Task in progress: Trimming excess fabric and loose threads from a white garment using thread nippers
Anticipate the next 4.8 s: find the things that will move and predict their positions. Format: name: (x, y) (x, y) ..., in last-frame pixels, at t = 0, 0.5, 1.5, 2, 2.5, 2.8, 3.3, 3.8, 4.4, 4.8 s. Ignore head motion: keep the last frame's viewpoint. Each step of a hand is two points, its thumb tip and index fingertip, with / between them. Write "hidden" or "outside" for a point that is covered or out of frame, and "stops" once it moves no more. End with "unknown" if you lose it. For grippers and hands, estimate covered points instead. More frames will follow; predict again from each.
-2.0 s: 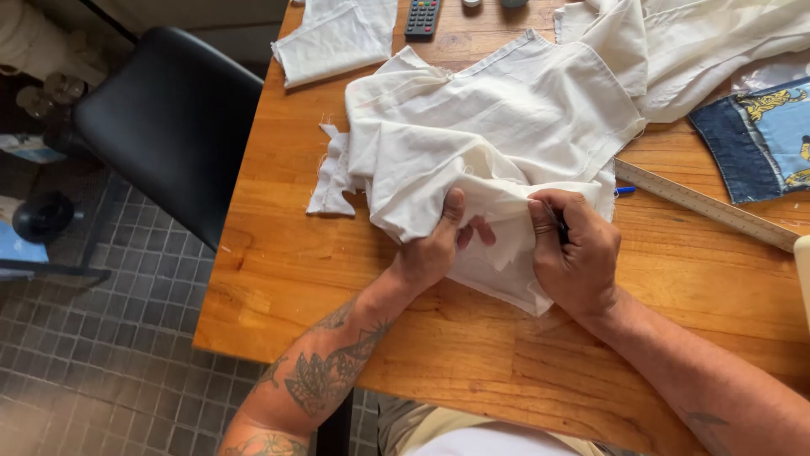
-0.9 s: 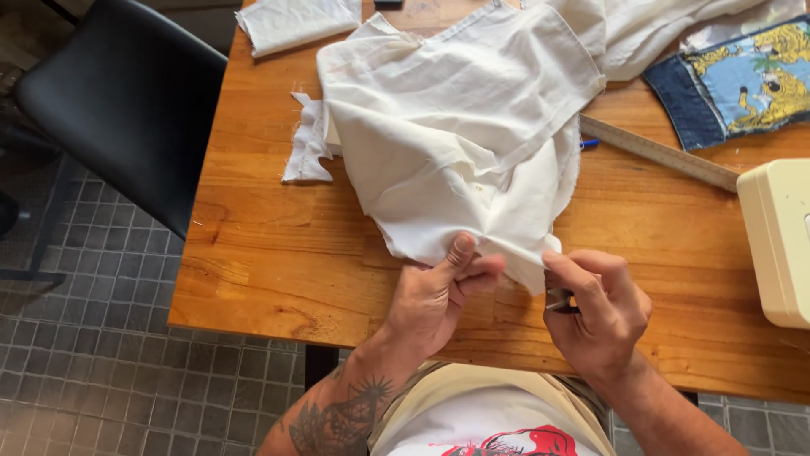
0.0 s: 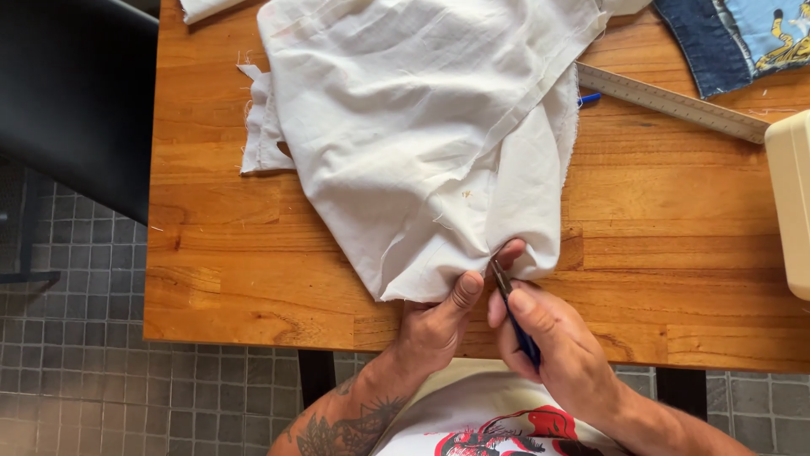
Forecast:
blue-handled thread nippers: (516, 314) (513, 308) (511, 310) (512, 305) (511, 305) (511, 306) (510, 305) (511, 301) stops
left hand: (476, 280)/(506, 250) (484, 281)/(510, 246) (482, 280)/(505, 236) (484, 278)/(509, 258) (485, 283)/(516, 236) (488, 286)/(508, 242) (487, 290)/(510, 242) (481, 290)/(489, 256) (481, 288)/(492, 237) (481, 290)/(484, 248)
right hand: (517, 297)/(492, 326) (515, 286)/(506, 327) (512, 283)/(502, 329) (516, 282)/(505, 329) (514, 283)/(502, 325) (514, 281)/(507, 327) (516, 282)/(504, 328) (516, 279)/(506, 325) stops

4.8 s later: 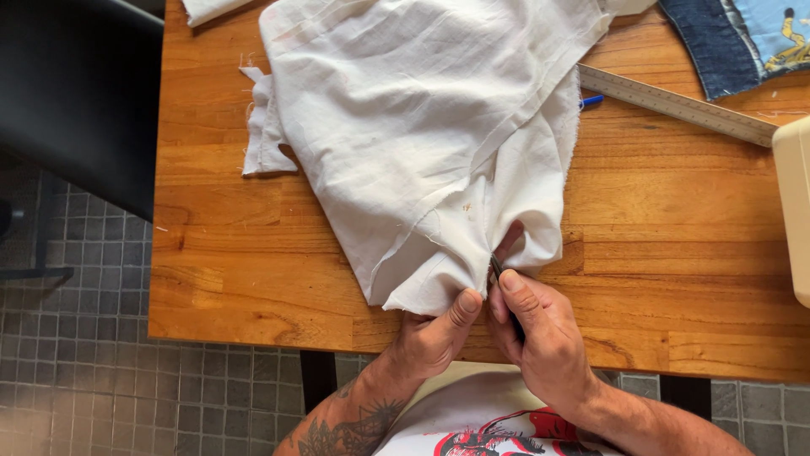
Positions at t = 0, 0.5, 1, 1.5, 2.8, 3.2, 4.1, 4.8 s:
white garment: (429, 132) (431, 131) (435, 130) (436, 135) (431, 114) (425, 113) (423, 120) (426, 124)
blue-handled thread nippers: (508, 299) (509, 297) (512, 299) (513, 303) (552, 232) (563, 218) (486, 295) (488, 290)
left hand: (476, 292)/(480, 251) (477, 290)/(480, 242) (482, 287)/(509, 232) (473, 306)/(503, 233) (471, 219)/(492, 244) (451, 240)/(480, 233) (442, 253)/(482, 268) (452, 258)/(469, 302)
right hand: (510, 278)/(503, 324) (511, 277)/(504, 322) (512, 276)/(508, 323) (511, 279)/(511, 324) (523, 226)/(529, 213) (558, 233)/(551, 237) (491, 269)/(476, 316) (492, 266)/(490, 315)

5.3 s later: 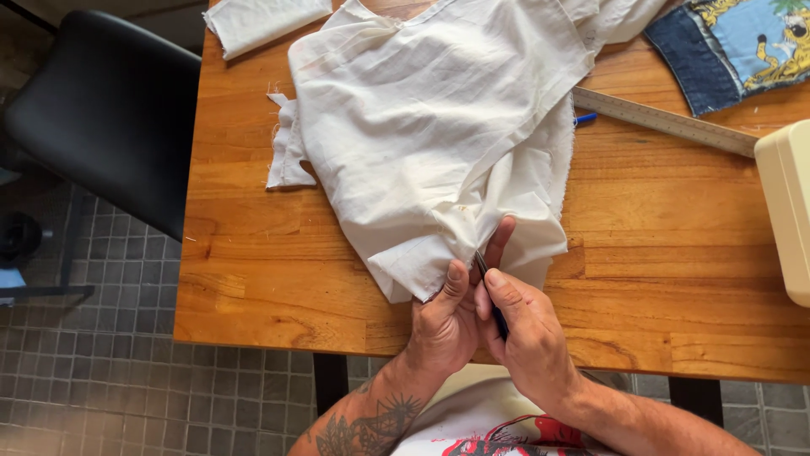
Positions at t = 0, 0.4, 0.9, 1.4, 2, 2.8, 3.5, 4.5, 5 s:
blue-handled thread nippers: (492, 298) (493, 296) (494, 297) (495, 293) (501, 288) (511, 292) (512, 292) (552, 240) (563, 236)
left hand: (458, 265)/(475, 303) (461, 268)/(484, 298) (460, 267)/(490, 296) (460, 263)/(478, 304) (470, 257)/(483, 300) (486, 267)/(517, 246) (490, 275)/(529, 260) (441, 249)/(484, 235) (454, 253)/(498, 269)
right hand: (493, 274)/(489, 319) (498, 271)/(488, 317) (497, 275)/(490, 320) (498, 270)/(491, 315) (504, 266)/(498, 310) (512, 265)/(507, 311) (516, 268)/(510, 315) (518, 239)/(516, 244) (539, 228)/(537, 235)

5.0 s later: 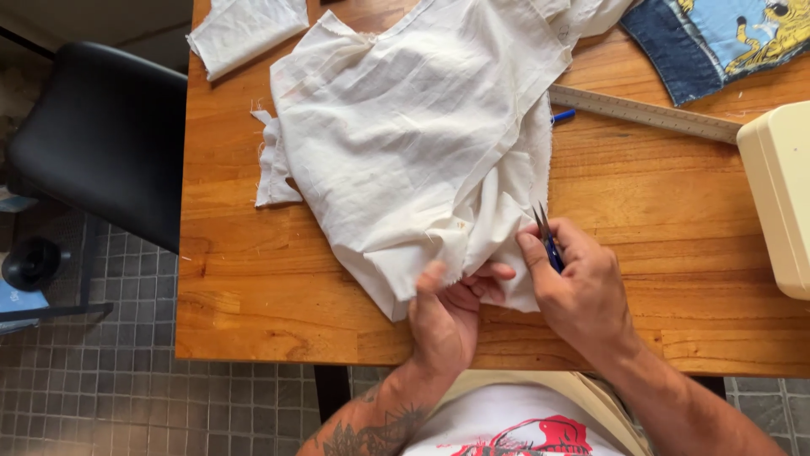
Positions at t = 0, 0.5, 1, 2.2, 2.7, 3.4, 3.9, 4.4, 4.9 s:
blue-handled thread nippers: (548, 239) (605, 252) (505, 306) (492, 310) stops
left hand: (439, 262)/(482, 277) (466, 243)/(479, 251) (463, 264)/(501, 248) (466, 272)/(488, 259) (464, 270)/(472, 247) (465, 272)/(480, 249) (470, 278)/(488, 259) (463, 273)/(478, 257) (463, 273)/(483, 260)
right hand: (523, 232)/(522, 239) (578, 237)/(579, 244) (504, 284)/(490, 324) (489, 286)/(491, 331) stops

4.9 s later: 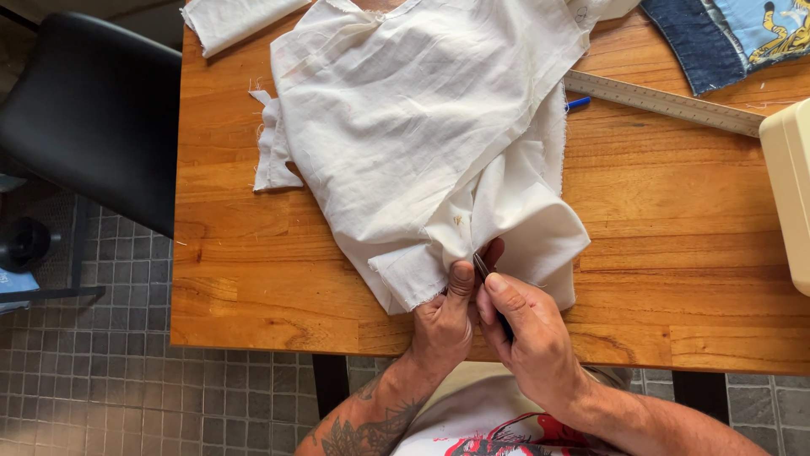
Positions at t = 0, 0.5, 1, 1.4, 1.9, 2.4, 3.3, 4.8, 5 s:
blue-handled thread nippers: (494, 299) (493, 299) (492, 299) (490, 300) (496, 300) (494, 299) (562, 249) (485, 297) (485, 291)
left hand: (468, 265)/(488, 251) (469, 265)/(483, 240) (466, 270)/(500, 261) (463, 270)/(495, 253) (463, 282)/(483, 308) (462, 291)/(480, 307) (445, 256)/(450, 238) (466, 257)/(476, 223) (467, 257)/(480, 227)
right hand: (493, 277)/(494, 321) (492, 277)/(494, 323) (491, 277)/(491, 323) (490, 280)/(489, 326) (479, 304)/(483, 291) (478, 303)/(482, 276) (538, 240)/(534, 228) (488, 283)/(483, 322) (489, 275)/(486, 315)

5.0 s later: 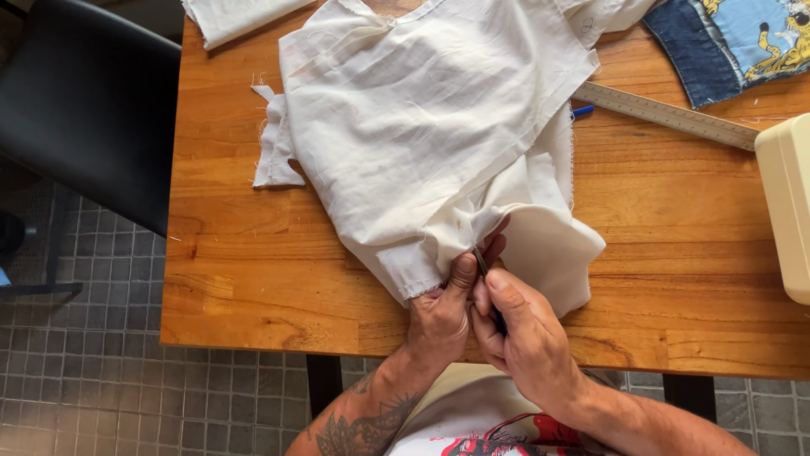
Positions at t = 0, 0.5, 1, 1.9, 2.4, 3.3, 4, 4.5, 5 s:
left hand: (474, 259)/(486, 230) (473, 255)/(481, 224) (473, 259)/(480, 223) (472, 261)/(495, 227) (466, 262)/(483, 298) (464, 269)/(476, 299) (460, 272)/(477, 302) (458, 268)/(503, 229) (454, 270)/(504, 230)

